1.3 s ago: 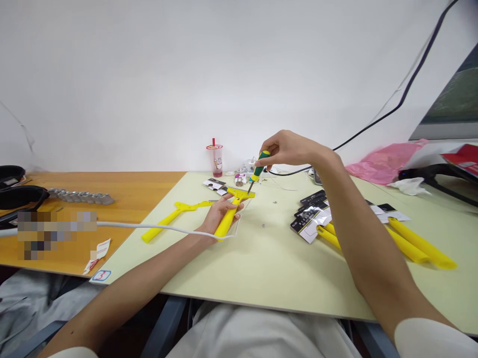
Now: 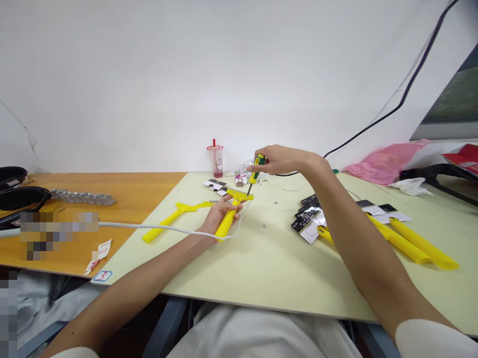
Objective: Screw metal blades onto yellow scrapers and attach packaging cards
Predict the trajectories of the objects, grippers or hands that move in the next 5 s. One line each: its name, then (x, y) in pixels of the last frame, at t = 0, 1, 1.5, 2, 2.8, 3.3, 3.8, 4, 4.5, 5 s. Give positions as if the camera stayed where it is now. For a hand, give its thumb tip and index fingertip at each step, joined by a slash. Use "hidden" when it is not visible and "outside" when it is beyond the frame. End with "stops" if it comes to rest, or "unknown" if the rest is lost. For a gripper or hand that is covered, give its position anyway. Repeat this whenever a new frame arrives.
right hand: (247, 174)/(263, 169) (248, 178)/(251, 170) (247, 177)/(252, 170) (248, 179)/(248, 171) (247, 178)/(251, 169) (246, 176)/(247, 166) (246, 176)/(248, 167) (245, 176)/(248, 169) (247, 179)/(247, 171) (246, 178)/(247, 167)

